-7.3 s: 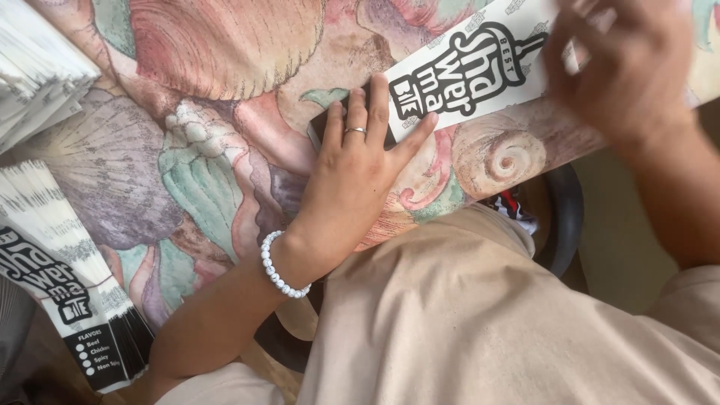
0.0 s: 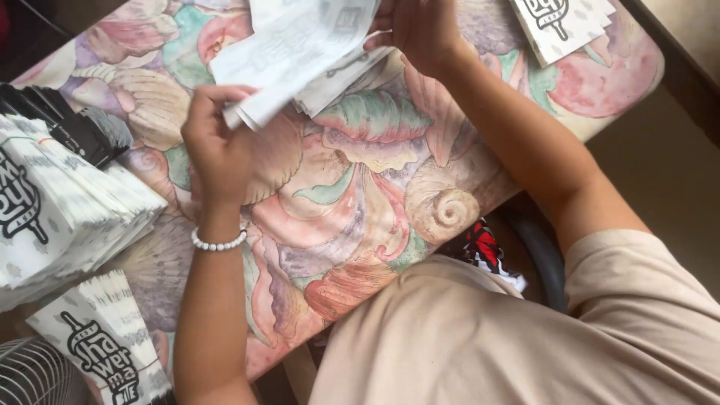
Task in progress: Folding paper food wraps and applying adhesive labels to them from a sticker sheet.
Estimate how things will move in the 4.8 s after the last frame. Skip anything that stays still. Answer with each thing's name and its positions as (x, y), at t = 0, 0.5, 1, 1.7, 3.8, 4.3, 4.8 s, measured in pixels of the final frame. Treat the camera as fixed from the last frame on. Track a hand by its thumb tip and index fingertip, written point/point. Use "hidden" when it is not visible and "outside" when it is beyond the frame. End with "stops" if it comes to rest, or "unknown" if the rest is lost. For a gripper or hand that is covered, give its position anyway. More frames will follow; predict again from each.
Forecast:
printed shawarma paper wrap sheet: (302, 51) (293, 93) (314, 92) (354, 96) (400, 173) (391, 185) (391, 188)
left hand: (254, 107)/(248, 99) (248, 121)/(173, 116) (262, 126)/(257, 114) (292, 139)/(292, 122) (253, 147)/(241, 112) (320, 142)/(323, 136) (313, 142)/(303, 146)
right hand: (384, 23)/(376, 7) (376, 37)/(371, 25) (420, 76)/(420, 41) (435, 77)/(451, 38) (386, 90)/(383, 98) (360, 124)/(363, 131) (367, 131)/(346, 132)

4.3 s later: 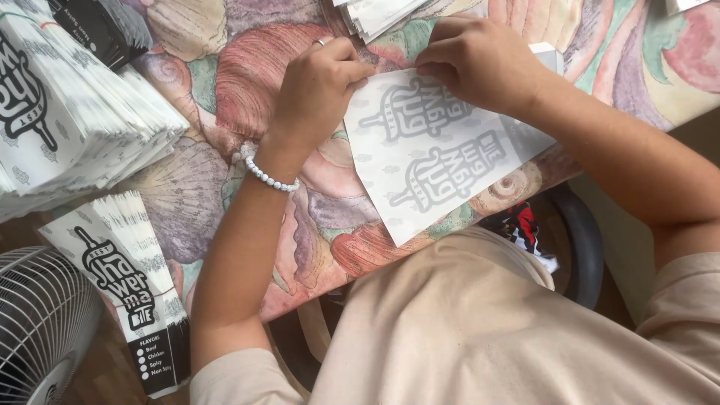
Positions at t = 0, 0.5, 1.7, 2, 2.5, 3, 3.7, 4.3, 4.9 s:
printed shawarma paper wrap sheet: (444, 141) (445, 144) (446, 146) (462, 138) (460, 140) (460, 144) (460, 133) (453, 137) (451, 134)
left hand: (372, 76)/(376, 70) (364, 76)/(352, 79) (367, 103)/(382, 80) (364, 108)/(382, 76) (359, 106)/(384, 75) (368, 108)/(407, 72) (381, 114)/(406, 70) (378, 101)/(405, 72) (383, 105)/(407, 68)
right hand: (422, 61)/(423, 71) (429, 70)/(403, 69) (430, 80)/(390, 79) (530, 46)/(476, 52) (529, 57)/(469, 60) (530, 47)/(449, 66) unknown

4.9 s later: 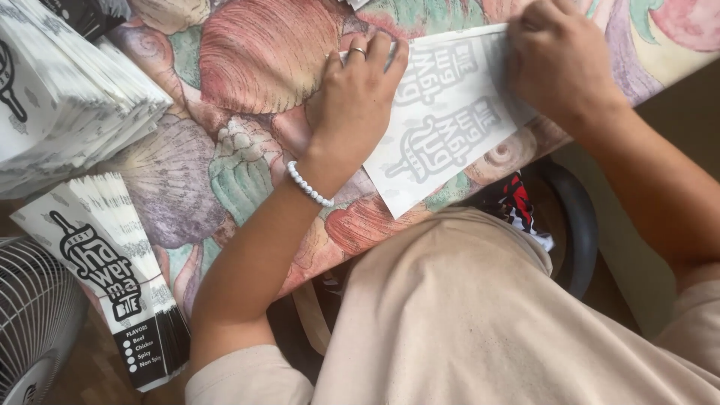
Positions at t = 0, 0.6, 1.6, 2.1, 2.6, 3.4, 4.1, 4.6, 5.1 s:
printed shawarma paper wrap sheet: (444, 110) (446, 110) (471, 34) (464, 76) (442, 86) (474, 83) stops
left hand: (375, 81)/(398, 41) (385, 50)/(397, 45) (413, 51)/(406, 49) (371, 95)/(352, 59) (349, 84)/(349, 73) (374, 145)/(378, 137) (372, 143)/(374, 137) (368, 145)/(376, 140) (365, 145)/(375, 138)
right hand: (513, 44)/(502, 37) (520, 24)/(520, 44) outside unknown

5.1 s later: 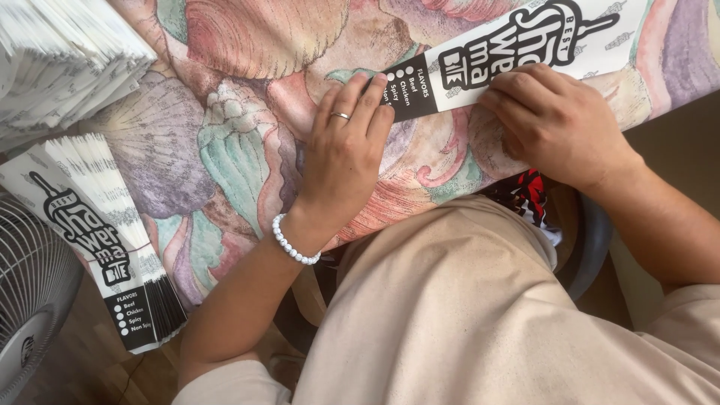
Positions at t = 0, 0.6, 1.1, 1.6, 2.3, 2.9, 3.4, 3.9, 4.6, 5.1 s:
left hand: (377, 118)/(388, 110) (381, 116)/(388, 113) (380, 116)/(393, 109) (385, 116)/(394, 120) (393, 107)/(408, 94) (391, 112)/(410, 102) (384, 115)/(409, 103) (395, 120)/(454, 91) (382, 115)/(433, 85) (383, 113)/(430, 88)
right hand: (510, 105)/(482, 91) (491, 98)/(480, 95) (470, 102)/(463, 95) (518, 94)/(501, 89) (546, 83)/(533, 79) (516, 88)/(498, 73) (488, 31)/(479, 37) unknown

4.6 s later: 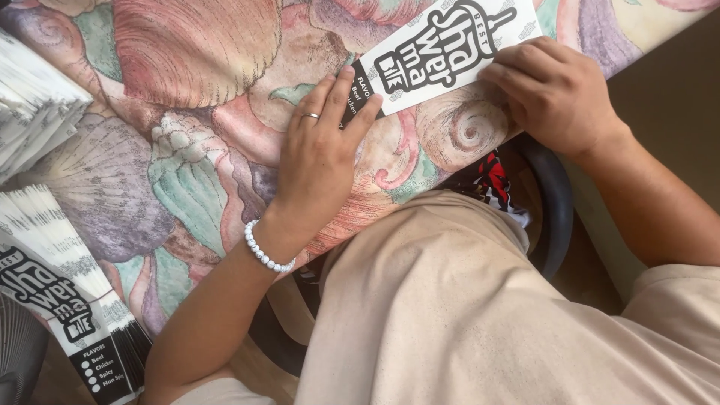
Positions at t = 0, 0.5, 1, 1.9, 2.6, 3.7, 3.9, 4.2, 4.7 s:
printed shawarma paper wrap sheet: (441, 56) (437, 57) (436, 55) (450, 45) (436, 56) (443, 34) (418, 60) (439, 21) (429, 17)
left hand: (333, 129)/(376, 94) (333, 127)/(374, 98) (344, 137)/(391, 96) (337, 129)/(345, 112) (366, 81)/(348, 65) (348, 36)/(347, 41) (375, 48)/(382, 48) (348, 23)/(349, 38) outside/(352, 4)
right hand: (501, 68)/(484, 73) (396, 69)/(365, 52) outside/(542, 16) (379, 77)/(349, 56) (430, 9)/outside outside (416, 47)/(410, 5) outside outside

